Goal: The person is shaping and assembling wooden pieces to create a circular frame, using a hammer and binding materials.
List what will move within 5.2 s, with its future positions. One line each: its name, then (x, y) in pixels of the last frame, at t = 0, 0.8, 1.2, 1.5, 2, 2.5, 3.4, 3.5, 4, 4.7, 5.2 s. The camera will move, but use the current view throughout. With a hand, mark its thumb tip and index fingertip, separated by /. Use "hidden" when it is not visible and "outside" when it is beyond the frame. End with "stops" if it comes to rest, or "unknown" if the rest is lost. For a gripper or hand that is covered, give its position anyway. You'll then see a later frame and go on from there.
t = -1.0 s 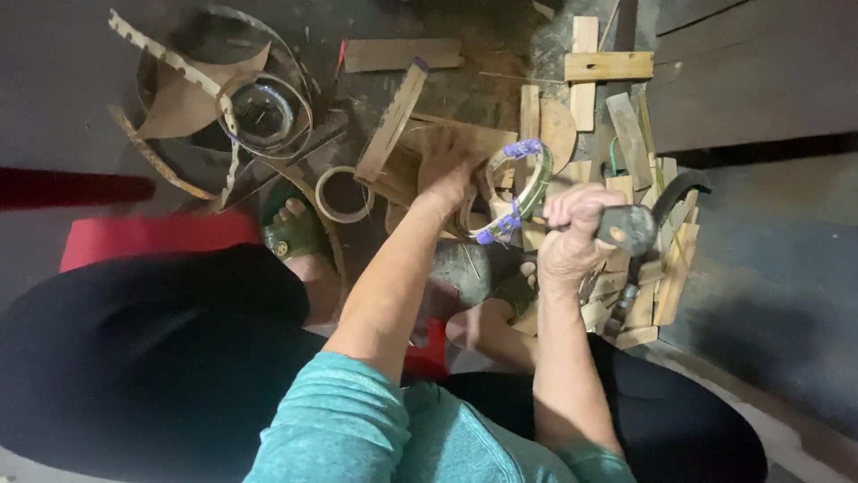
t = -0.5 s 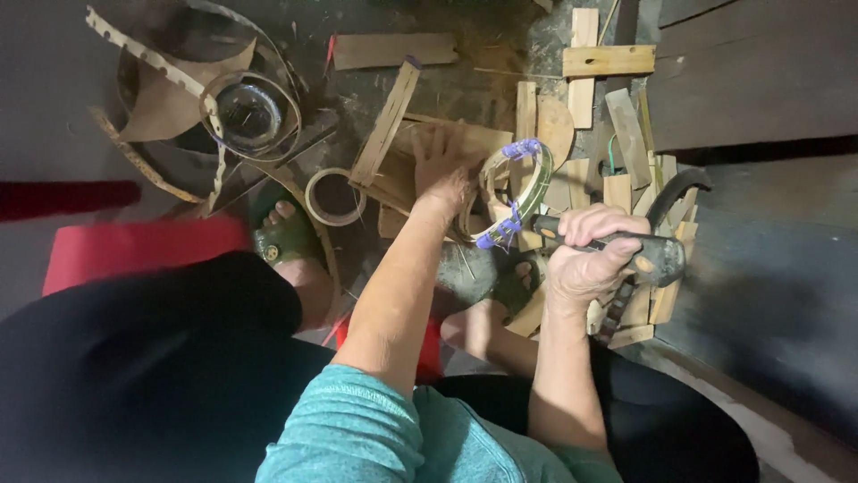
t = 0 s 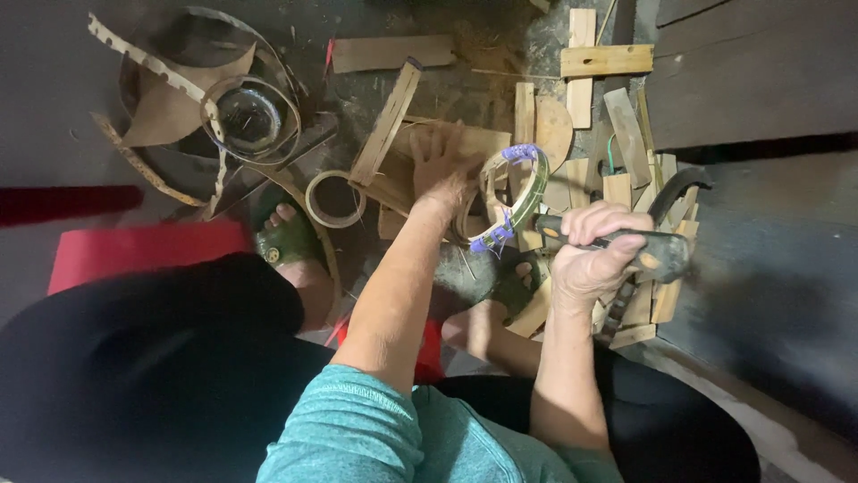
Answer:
black-handled hammer: (593, 236) (606, 226) (601, 225) (595, 227) (597, 249) (605, 237) (581, 209) (580, 208) (584, 199) (613, 225) (611, 225)
left hand: (478, 183)/(483, 157) (483, 183)/(484, 155) (474, 166)/(462, 156) (458, 199)/(463, 174) (487, 176)/(475, 160) (485, 174)/(474, 158) (473, 183)/(477, 155) (472, 184)/(476, 155) (471, 190)/(474, 156) (479, 177)/(467, 151) (487, 178)/(469, 173)
right hand: (643, 240)/(600, 230) (683, 224)/(630, 224) (671, 219)/(622, 221) (661, 224)/(614, 225) (675, 273)/(623, 261) (688, 245)/(634, 239) (611, 195)/(578, 206) (611, 191)/(577, 204) (614, 202)/(575, 201) (734, 257)/(662, 246) (712, 241)/(648, 233)

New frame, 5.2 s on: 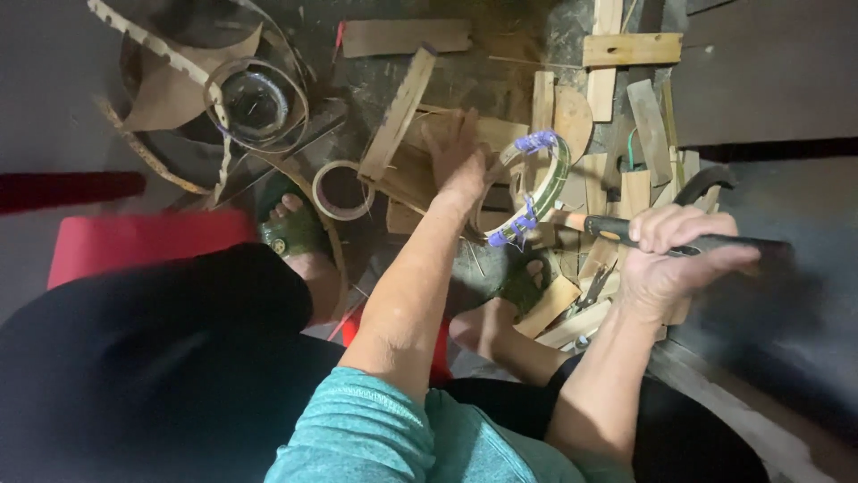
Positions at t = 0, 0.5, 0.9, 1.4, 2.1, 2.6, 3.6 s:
black-handled hammer: (637, 233) (608, 210) (613, 204) (623, 209) (658, 240) (582, 211) (504, 269)
wooden slat frame with purple-bound hoops: (457, 161) (464, 158) (464, 159) (456, 161) (442, 163) stops
left hand: (502, 175)/(483, 168) (475, 172)/(486, 160) (483, 168)/(490, 159) (468, 181)/(478, 124) (495, 172)/(471, 116) (488, 182)/(480, 124) (483, 186)/(480, 133)
right hand: (749, 256)/(677, 243) (670, 211)/(618, 210) (678, 209)/(614, 199) (714, 236)/(641, 215) (781, 280)/(695, 251) (563, 190)/(582, 194) (503, 178)/(516, 167)

